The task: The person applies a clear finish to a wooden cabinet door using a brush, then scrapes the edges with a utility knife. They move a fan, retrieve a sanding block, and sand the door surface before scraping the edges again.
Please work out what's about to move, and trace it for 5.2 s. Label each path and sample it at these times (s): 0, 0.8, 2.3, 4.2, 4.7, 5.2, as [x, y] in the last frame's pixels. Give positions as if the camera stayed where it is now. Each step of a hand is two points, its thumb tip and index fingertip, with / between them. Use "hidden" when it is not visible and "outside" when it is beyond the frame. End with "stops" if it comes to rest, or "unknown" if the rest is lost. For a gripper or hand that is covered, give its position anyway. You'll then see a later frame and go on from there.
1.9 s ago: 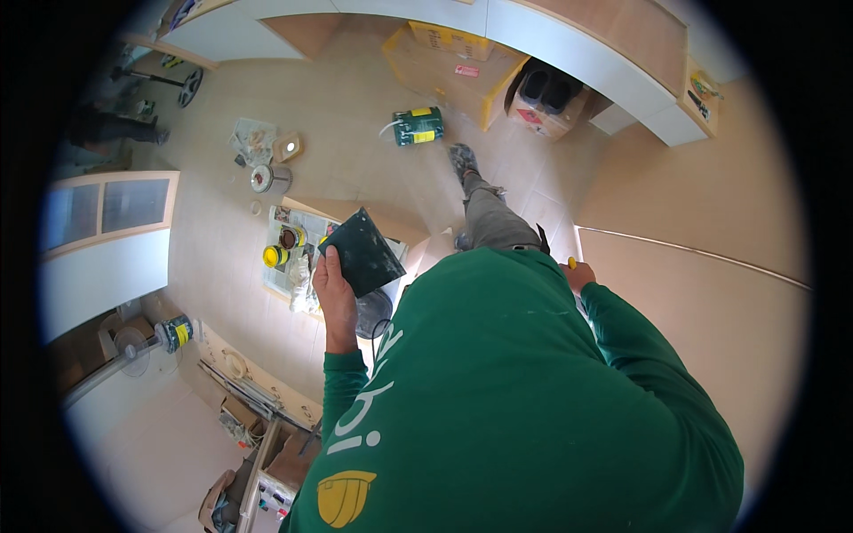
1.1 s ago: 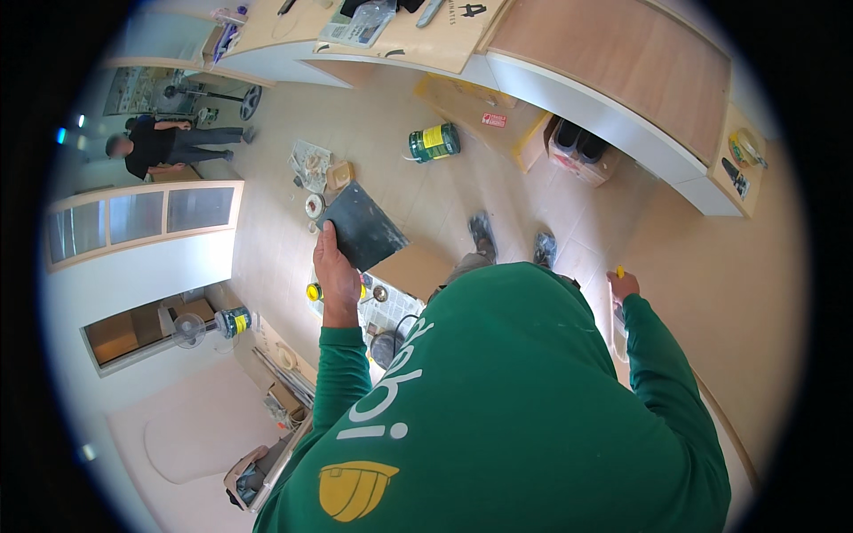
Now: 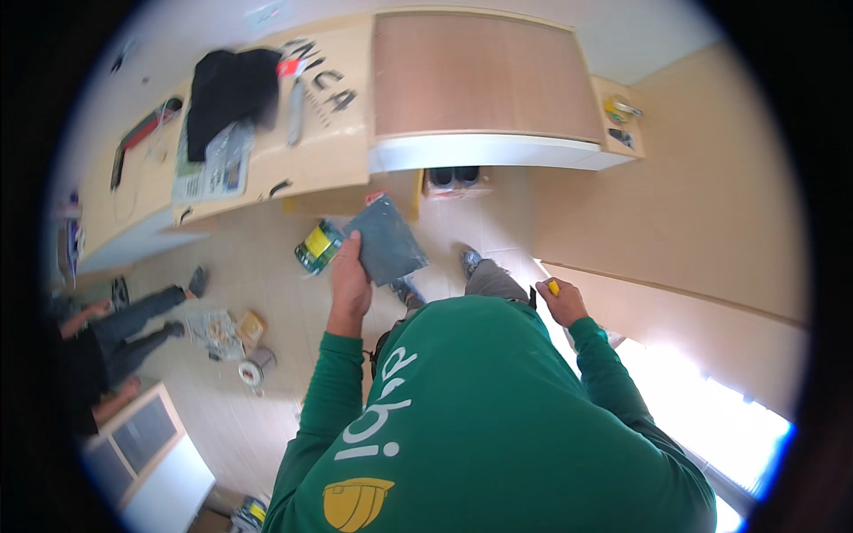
blue-gray rectangular scraper plate: [385, 241] [429, 147] [457, 97] stops
wide paintbrush with blue and yellow handle: [560, 304] [521, 109] [535, 93] stops
left hand: [350, 236]/[365, 230] [389, 154]/[399, 152] [379, 162]/[380, 165] [406, 149]/[400, 155] [402, 129]/[395, 137] [402, 125]/[396, 133]
right hand: [539, 284]/[543, 289] [579, 113]/[553, 114] [524, 136]/[521, 142] [550, 45]/[565, 39] stops

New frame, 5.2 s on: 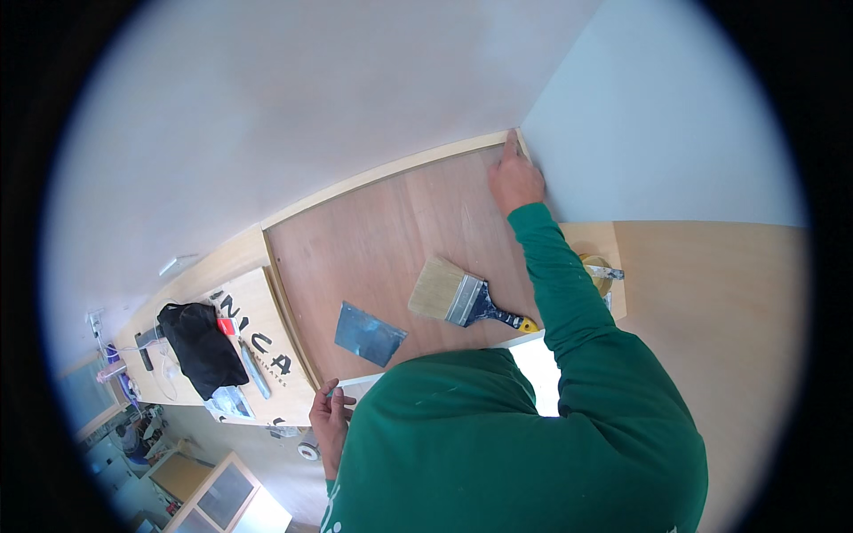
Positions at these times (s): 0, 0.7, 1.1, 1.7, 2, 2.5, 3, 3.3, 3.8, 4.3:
silver utility knife: [255, 369] [255, 369] [255, 369] [247, 346] [342, 305] [485, 161] [496, 150] [497, 148] [500, 152] [498, 145]
left hand: [337, 391]/[338, 383] [344, 367]/[345, 366] [353, 358]/[348, 358] [257, 354]/[257, 350] [342, 317]/[351, 313] [486, 165]/[480, 172] [495, 158]/[489, 160] stops
right hand: [500, 163]/[515, 137] [500, 316]/[506, 298] [531, 342]/[533, 334] [495, 335]/[495, 314] [450, 295]/[451, 282] [498, 156]/[479, 164] [508, 149]/[487, 153] [510, 149]/[488, 154] [511, 155]/[490, 161] [511, 147]/[493, 154]

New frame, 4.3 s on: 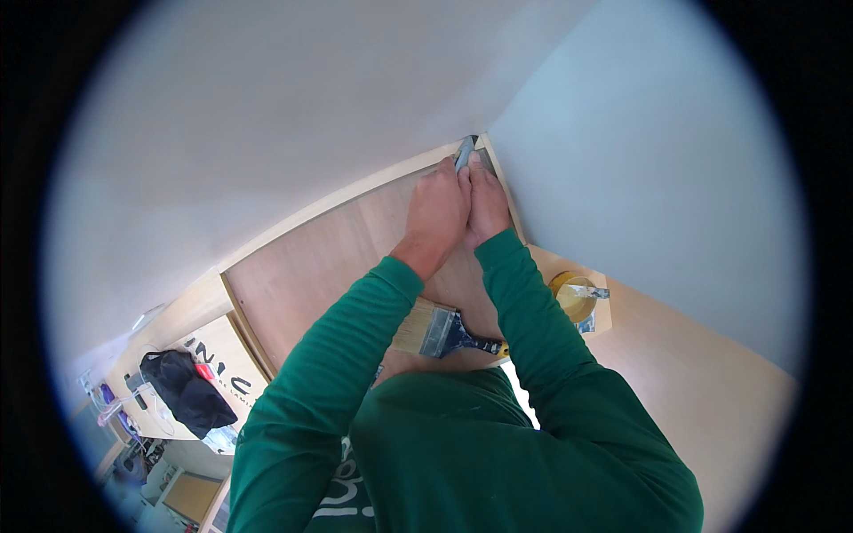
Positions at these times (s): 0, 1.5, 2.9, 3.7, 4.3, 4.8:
silver utility knife: [462, 156] [457, 163] [463, 166] [464, 177] [452, 248] [450, 248]
left hand: [466, 172]/[454, 173] [458, 178]/[451, 178] [463, 176]/[453, 174] [464, 187]/[453, 188] [457, 176]/[480, 146] [463, 171]/[479, 150]
right hand: [478, 154]/[458, 166] [469, 162]/[447, 170] [478, 162]/[452, 167] [479, 173]/[460, 178] [464, 219]/[455, 234] [460, 218]/[452, 235]

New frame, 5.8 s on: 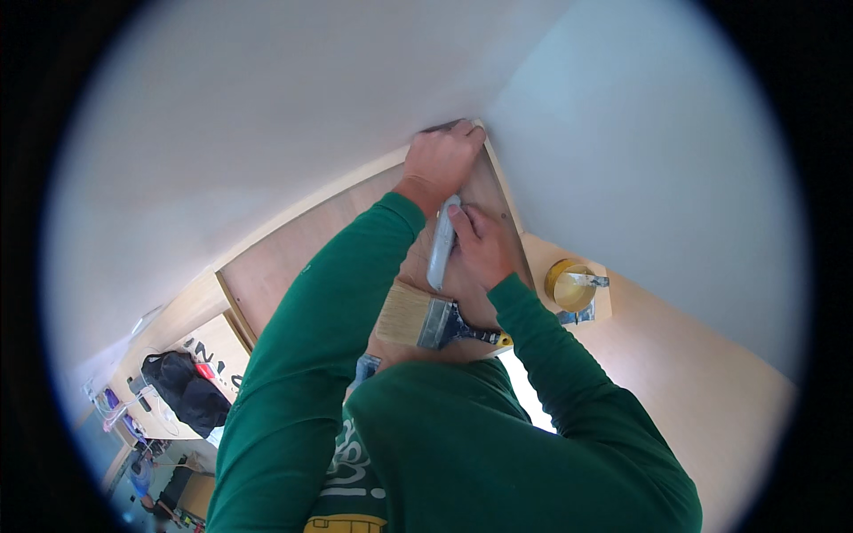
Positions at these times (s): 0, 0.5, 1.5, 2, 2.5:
silver utility knife: [443, 243] [442, 245] [436, 324] [385, 337] [364, 362]
left hand: [471, 147]/[476, 137] [472, 156]/[474, 149] [358, 459]/[358, 460] [341, 422]/[330, 407] [404, 392]/[392, 377]
right hand: [453, 209]/[449, 223] [453, 211]/[449, 226] [426, 297]/[431, 300] [387, 343]/[389, 306] [550, 365]/[555, 358]

